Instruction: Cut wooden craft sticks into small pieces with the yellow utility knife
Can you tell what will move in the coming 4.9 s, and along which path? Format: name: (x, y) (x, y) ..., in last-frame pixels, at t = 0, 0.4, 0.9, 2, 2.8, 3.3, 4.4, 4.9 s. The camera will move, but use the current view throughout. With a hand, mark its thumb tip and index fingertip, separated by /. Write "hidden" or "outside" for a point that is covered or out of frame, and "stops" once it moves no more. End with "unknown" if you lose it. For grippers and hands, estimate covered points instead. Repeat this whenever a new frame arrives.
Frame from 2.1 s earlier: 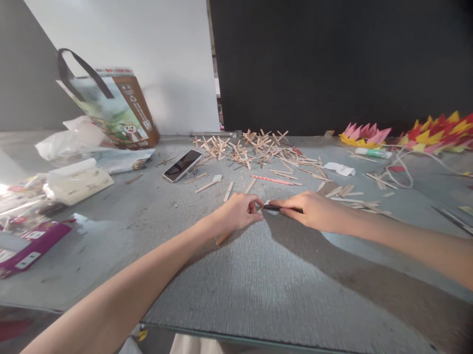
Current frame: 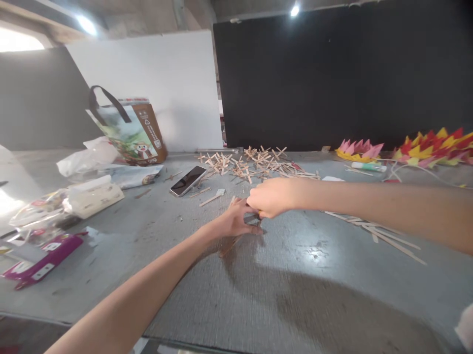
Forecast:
yellow and black utility knife: (256, 212) (258, 213) (259, 215) (270, 212) (270, 211) (264, 215) stops
right hand: (262, 214)/(262, 212) (264, 213)/(263, 212) (266, 216)/(270, 214) (272, 214)/(281, 220) (273, 214)/(282, 220) (270, 213)/(275, 217) (267, 213)/(273, 217) (268, 213)/(272, 217)

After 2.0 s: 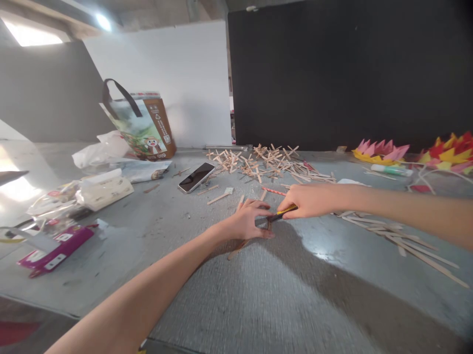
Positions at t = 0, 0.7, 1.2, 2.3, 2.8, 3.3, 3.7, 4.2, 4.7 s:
yellow and black utility knife: (282, 213) (282, 212) (275, 217) (273, 217) (276, 214) (271, 217) (272, 217) (272, 216) (288, 215)
right hand: (285, 217)/(295, 223) (286, 216)/(295, 223) (283, 215)/(288, 219) (280, 215)/(286, 219) (281, 214)/(284, 219) (279, 216)/(289, 218) (281, 215)/(287, 219) (282, 215)/(287, 219) (278, 220)/(290, 221)

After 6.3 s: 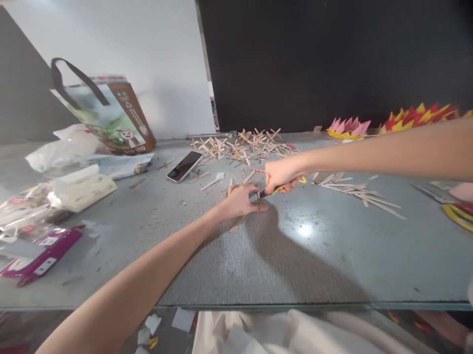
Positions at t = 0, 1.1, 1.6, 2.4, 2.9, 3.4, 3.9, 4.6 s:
yellow and black utility knife: (276, 189) (292, 193) (288, 187) (290, 189) (286, 196) (282, 199) (280, 199) (277, 203)
right hand: (267, 196)/(278, 192) (279, 199)/(276, 192) (273, 196)/(275, 197) (287, 192)/(277, 179) (284, 199)/(270, 185) (280, 201)/(268, 186) (275, 198)/(264, 188) (271, 202)/(259, 192)

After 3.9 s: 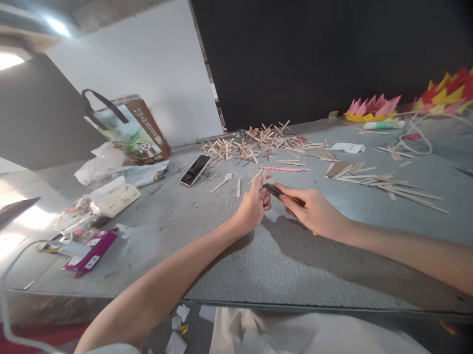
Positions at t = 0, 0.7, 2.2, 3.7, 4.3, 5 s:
left hand: (271, 185)/(274, 179) (261, 176)/(271, 182) (264, 182)/(266, 196) (268, 184)/(265, 200) (266, 187)/(267, 197) (261, 180)/(265, 192)

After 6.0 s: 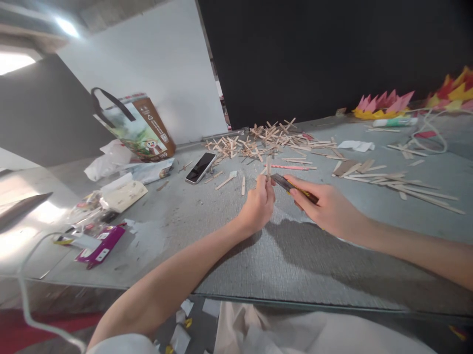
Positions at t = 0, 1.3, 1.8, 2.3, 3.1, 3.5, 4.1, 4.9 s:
yellow and black utility knife: (296, 190) (293, 196) (292, 194) (291, 197) (290, 197) (295, 199) (299, 187) (305, 170)
right hand: (291, 192)/(282, 178) (285, 191)/(274, 180) (288, 196)/(278, 181) (284, 191)/(274, 181) (283, 193)/(272, 182) (284, 192)/(287, 197) (295, 190)/(282, 178) (306, 178)/(294, 162)

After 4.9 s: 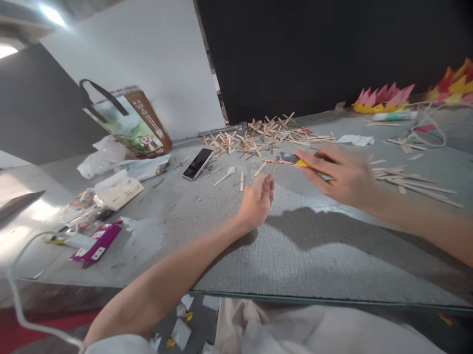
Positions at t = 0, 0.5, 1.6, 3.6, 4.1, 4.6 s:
yellow and black utility knife: (305, 165) (303, 182) (298, 199) (282, 204) stops
wooden craft stick: (274, 170) (287, 204) (278, 210) (278, 213) stops
left hand: (272, 177)/(273, 190) (277, 195)/(274, 202) (278, 204)/(275, 205) (273, 207)/(271, 205) (279, 200)/(278, 197) (278, 201)/(278, 201)
right hand: (305, 173)/(294, 157) (288, 187)/(290, 179) (296, 204)/(307, 204) (290, 202)/(304, 205) (293, 196)/(300, 202) (285, 204)/(297, 204)

